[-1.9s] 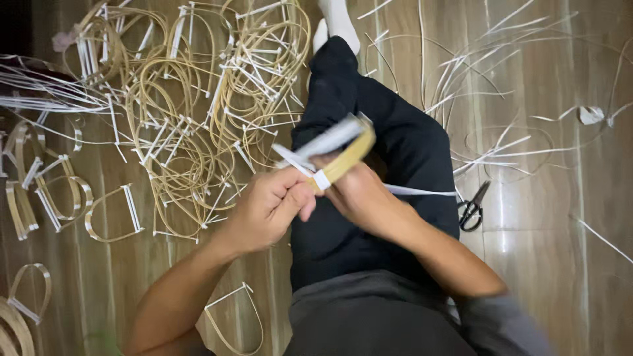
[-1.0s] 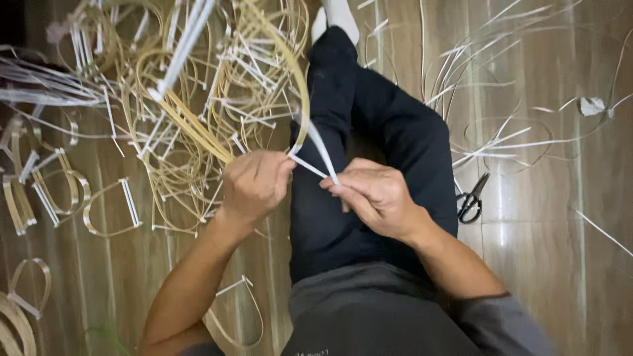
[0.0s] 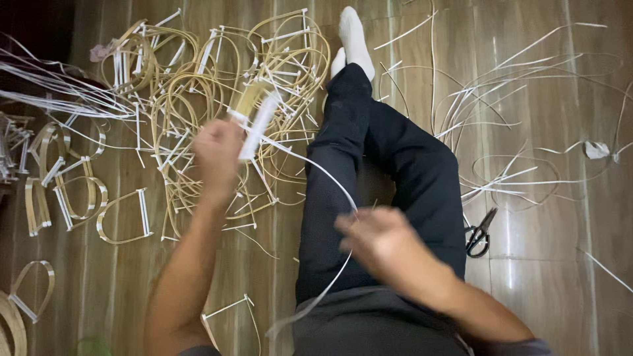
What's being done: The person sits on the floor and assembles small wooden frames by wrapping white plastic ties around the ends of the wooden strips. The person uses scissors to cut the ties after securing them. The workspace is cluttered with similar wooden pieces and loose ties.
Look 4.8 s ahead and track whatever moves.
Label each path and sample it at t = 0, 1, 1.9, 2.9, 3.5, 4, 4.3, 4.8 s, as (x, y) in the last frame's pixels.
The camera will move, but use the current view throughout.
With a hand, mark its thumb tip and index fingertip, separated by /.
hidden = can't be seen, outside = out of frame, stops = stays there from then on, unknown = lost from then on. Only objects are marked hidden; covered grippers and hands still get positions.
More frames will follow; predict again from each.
bundle of curved wooden frames: (252, 114) (370, 204) (300, 127) (271, 119) (311, 187) (329, 195) stops
long white plastic tie: (341, 193) (323, 176) (331, 164) (300, 206) (398, 219) (415, 202) (429, 224) (435, 225)
left hand: (236, 124)/(241, 137) (339, 210)/(345, 223) (324, 187)/(322, 183) (249, 109)/(245, 123) (301, 202)/(289, 208) (320, 213)/(311, 214) (313, 206)/(304, 212) (313, 207)/(319, 208)
right hand: (348, 252)/(341, 230) (316, 150)/(307, 148) (353, 196)/(347, 194) (319, 270)/(315, 266) (481, 208)/(494, 175) (326, 227)/(326, 218) (320, 218)/(315, 224) (334, 228)/(332, 234)

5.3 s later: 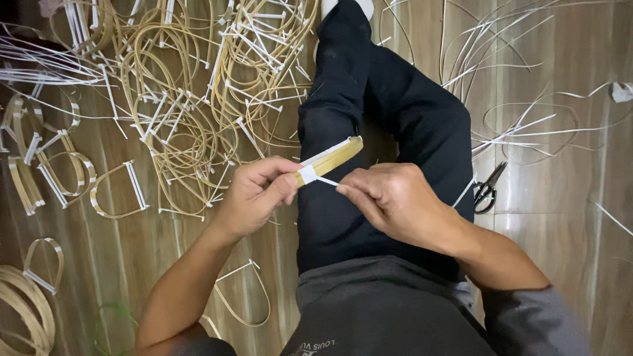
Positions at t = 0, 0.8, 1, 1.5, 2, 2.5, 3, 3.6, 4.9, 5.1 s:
bundle of curved wooden frames: (315, 170) (316, 167) (316, 169) (316, 175) (307, 179) (309, 174) (329, 161) (332, 160) (329, 159) (329, 168)
long white plastic tie: (334, 184) (437, 210) (341, 182) (378, 180) (302, 131) (324, 122) (350, 121) (348, 171) (309, 243) (329, 167)
left hand: (292, 178)/(304, 173) (325, 170)/(313, 158) (324, 170)/(311, 160) (328, 175)/(304, 159) (326, 173)/(314, 162) (330, 173)/(319, 160) (324, 173)/(319, 159) (316, 162)/(316, 174) (320, 166)/(310, 154) (323, 172)/(314, 160)
right hand: (342, 192)/(344, 191) (331, 170)/(324, 177) (344, 189)/(343, 176) (318, 155)/(312, 148) (303, 185)/(311, 153) (328, 179)/(327, 171) (346, 177)/(342, 179) (324, 207)/(314, 209) (345, 234)/(330, 222) (315, 130)/(313, 112)

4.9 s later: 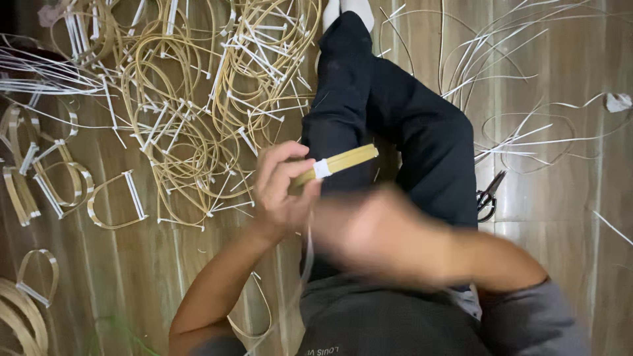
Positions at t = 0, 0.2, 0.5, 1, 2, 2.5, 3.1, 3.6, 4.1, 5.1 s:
bundle of curved wooden frames: (326, 167) (327, 176) (326, 181) (314, 178) (333, 172) (259, 156) (250, 165) (317, 170) (309, 159) (329, 173)
long white plastic tie: (309, 252) (327, 175) (323, 183) (308, 133) (375, 206) (369, 168) (485, 62) (398, 167) (403, 159) (407, 122)
left hand: (317, 175)/(308, 163) (320, 181)/(312, 169) (317, 184)/(311, 173) (313, 179)/(293, 166) (328, 181)/(321, 175) (239, 169)/(225, 164) (235, 185)/(220, 178) (320, 190)/(313, 183) (301, 187)/(292, 179) (318, 192)/(312, 182)
right hand: (344, 242)/(329, 230) (311, 139)/(309, 122) (298, 174)/(277, 159) (315, 195)/(310, 161) (392, 210)/(398, 166) (439, 174)/(434, 140) (483, 97)/(489, 92) (483, 125)/(508, 91) (365, 200)/(365, 172) (431, 116)/(446, 105)

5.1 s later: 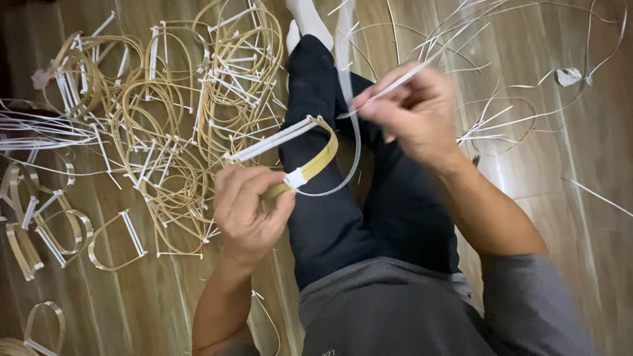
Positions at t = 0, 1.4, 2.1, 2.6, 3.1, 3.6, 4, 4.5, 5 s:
bundle of curved wooden frames: (292, 166) (187, 175) (281, 170) (308, 176) (306, 187) (308, 175) stops
long white plastic tie: (351, 109) (318, 165) (398, 306) (499, 219) (469, 216) (459, 244) (466, 244) (457, 248) (451, 245)
left hand: (287, 186)/(277, 176) (178, 197)/(160, 194) (275, 193)/(267, 182) (304, 187)/(299, 175) (309, 190)/(304, 178) (300, 185)/(292, 172) stops
right hand: (370, 100)/(380, 87) (386, 157)/(387, 156) (349, 125)/(349, 112) (327, 147)/(324, 131) (308, 166)/(303, 147) (328, 183)/(327, 170) (329, 196)/(326, 183) (321, 193)/(318, 181) (318, 192)/(324, 180)

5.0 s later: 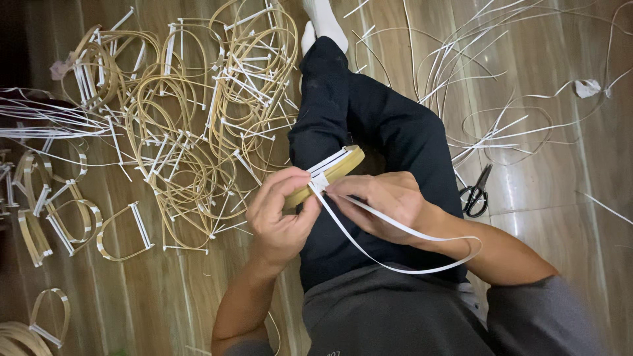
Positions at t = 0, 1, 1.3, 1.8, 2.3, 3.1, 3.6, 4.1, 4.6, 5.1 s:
bundle of curved wooden frames: (321, 177) (325, 175) (326, 174) (325, 174) (326, 175) (321, 198) (318, 177) (322, 179) stops
long white plastic tie: (465, 259) (463, 257) (462, 259) (469, 254) (470, 257) (492, 227) (456, 260) (437, 262) (446, 261) (450, 261)
left hand: (310, 190)/(305, 176) (317, 187)/(310, 176) (319, 187)/(311, 176) (317, 187)/(311, 174) (317, 188)/(311, 177) (332, 196)/(322, 185) (311, 186)/(306, 174) (314, 190)/(304, 179) stops
right hand: (331, 197)/(338, 186) (337, 189)/(357, 183) (335, 191)/(354, 193) (334, 191)/(348, 183) (339, 192)/(355, 178) (336, 186)/(339, 169) (339, 185)/(352, 186) (336, 200)/(346, 202) (329, 196)/(343, 197) (330, 199)/(344, 195)

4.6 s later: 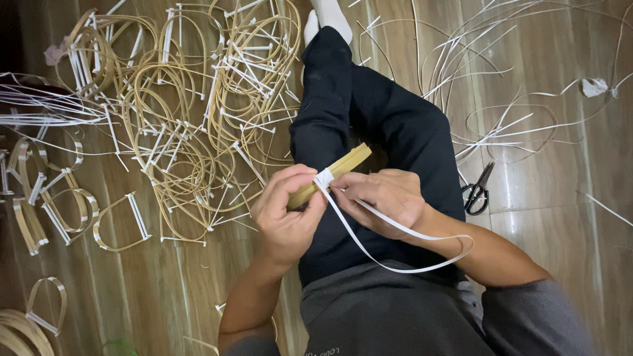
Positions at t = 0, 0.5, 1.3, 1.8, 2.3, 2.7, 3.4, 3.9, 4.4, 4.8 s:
bundle of curved wooden frames: (326, 176) (324, 176) (316, 193) (320, 199) (320, 201) (332, 198) (323, 195) (332, 196) (333, 193) (332, 201)
long white plastic tie: (450, 261) (454, 262) (444, 273) (351, 273) (366, 286) (355, 256) (332, 220) (331, 202) stops
left hand: (320, 188)/(309, 176) (318, 189)/(309, 176) (323, 196)/(317, 183) (326, 202)/(320, 190) (325, 208)/(319, 196) (329, 213)/(321, 199) (322, 208)/(317, 195) (326, 209)/(320, 196) (323, 204)/(319, 198) (324, 209)/(319, 204)
right hand: (332, 192)/(346, 194) (332, 196)/(346, 192) (338, 198)/(339, 181) (341, 179)/(336, 169) (334, 193)/(323, 165) (340, 173)/(335, 158) (337, 213)/(333, 198) (353, 227)/(346, 215) (350, 219)/(343, 211) (342, 187)/(331, 168)

